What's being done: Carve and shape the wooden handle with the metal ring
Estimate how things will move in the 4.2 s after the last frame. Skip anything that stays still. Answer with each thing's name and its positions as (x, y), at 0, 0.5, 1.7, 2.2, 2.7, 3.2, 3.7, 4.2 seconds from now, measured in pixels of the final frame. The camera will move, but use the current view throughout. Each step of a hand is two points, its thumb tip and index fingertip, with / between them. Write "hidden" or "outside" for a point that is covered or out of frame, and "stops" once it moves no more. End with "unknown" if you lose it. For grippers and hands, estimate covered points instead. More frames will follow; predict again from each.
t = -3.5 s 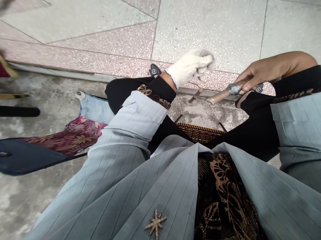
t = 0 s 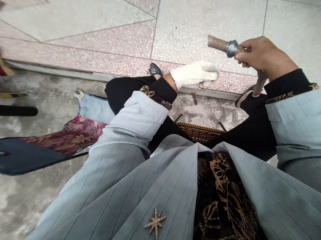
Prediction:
crooked wooden stick with wire coil: (240, 51) (242, 57) (250, 36) (250, 36) (251, 36) (248, 46) (247, 47) (245, 49)
reddish-brown wooden handle with wire ring: (194, 97) (198, 93) (203, 86) (198, 94) (201, 95) (185, 96) (192, 91) (215, 95)
left hand: (220, 78)/(217, 85) (216, 66)/(214, 75) (213, 81)/(211, 86) (215, 76)/(213, 81) (215, 81)/(215, 85) (214, 84)/(214, 86) (215, 77)/(214, 81) (221, 66)/(220, 74)
right hand: (237, 60)/(236, 60) (238, 68)/(231, 66) (246, 38)/(242, 40) unknown

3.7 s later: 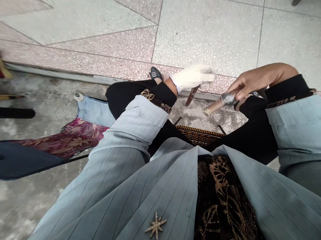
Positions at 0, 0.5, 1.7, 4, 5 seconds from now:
crooked wooden stick with wire coil: (246, 53) (245, 55) (246, 40) hidden (186, 106)
reddish-brown wooden handle with wire ring: (193, 94) (216, 98) (202, 98) (229, 85) (224, 60)
left hand: (215, 81)/(214, 85) (221, 71)/(221, 78) (221, 79)/(222, 86) (202, 80)/(216, 71) (203, 59)/(204, 39)

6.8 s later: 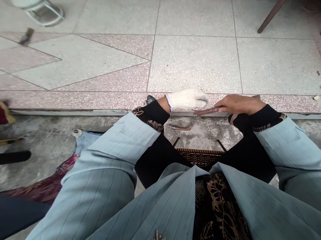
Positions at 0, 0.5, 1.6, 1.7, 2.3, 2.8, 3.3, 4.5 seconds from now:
reddish-brown wooden handle with wire ring: (216, 94) (219, 87) (217, 91) (218, 89) (217, 114) (213, 82) (212, 94) (212, 117)
left hand: (205, 105)/(205, 108) (209, 103)/(209, 106) (206, 103)/(208, 105) (208, 107)/(210, 110) (206, 103)/(207, 105) (204, 101)/(205, 104) (200, 98)/(201, 101) (200, 106)/(200, 106)

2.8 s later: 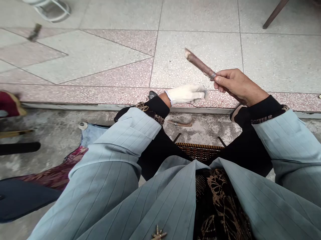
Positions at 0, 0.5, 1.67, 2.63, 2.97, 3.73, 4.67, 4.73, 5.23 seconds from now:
reddish-brown wooden handle with wire ring: (215, 77) (214, 90) (213, 113) (212, 105) (212, 101) (210, 91) (207, 91) (208, 92) (209, 103)
left hand: (205, 96)/(206, 100) (201, 93)/(202, 97) (201, 101)/(201, 102) (196, 107)/(197, 109) (200, 115)/(200, 114) (201, 111)/(202, 114) (200, 109)/(200, 112) (201, 111)/(202, 113) (199, 107)/(198, 107)
right hand: (211, 78)/(215, 87) (212, 92)/(212, 93) (215, 114)/(216, 112) (213, 113)/(208, 112) (210, 104)/(210, 101) (211, 94)/(207, 94) (210, 96)/(205, 95) (209, 96)/(206, 96) (210, 106)/(208, 105)

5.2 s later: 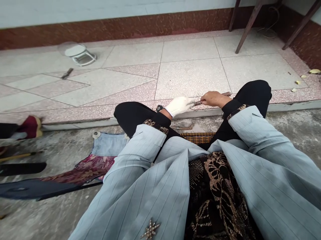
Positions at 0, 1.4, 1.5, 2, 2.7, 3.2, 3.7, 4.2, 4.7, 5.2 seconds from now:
reddish-brown wooden handle with wire ring: (202, 102) (203, 89) (204, 92) (203, 109) (205, 94) (203, 112) (203, 92) (201, 110) (201, 89) (202, 107)
left hand: (193, 104)/(193, 106) (196, 105)/(197, 109) (196, 107)/(197, 110) (195, 108)/(196, 110) (198, 108)/(197, 110) (196, 106)/(195, 106) (200, 109)/(199, 111) (196, 107)/(197, 108) (197, 102)/(197, 104) (198, 108)/(197, 109)
right hand: (202, 103)/(201, 104) (203, 92)/(202, 92) (204, 94)/(203, 94) (205, 109)/(204, 111) (205, 96)/(204, 96) (205, 113)/(204, 115) (204, 94)/(203, 95) (204, 111)/(202, 112) (203, 93)/(200, 93) (204, 107)/(204, 107)

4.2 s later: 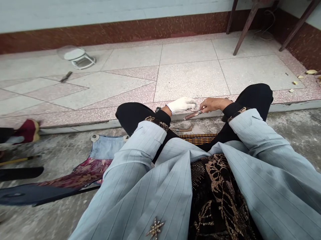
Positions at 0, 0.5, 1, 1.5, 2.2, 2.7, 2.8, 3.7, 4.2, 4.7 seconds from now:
reddish-brown wooden handle with wire ring: (201, 111) (200, 90) (202, 108) (205, 84) (201, 111) (206, 93) (206, 98) (203, 92) (207, 112) (203, 90)
right hand: (204, 112)/(201, 113) (202, 94)/(199, 94) (204, 108)/(203, 108) (205, 88)/(202, 87) (205, 112)/(203, 113) (207, 95)/(206, 94) (208, 99)/(206, 99) (205, 94)/(204, 94) (209, 113)/(208, 114) (205, 93)/(202, 93)

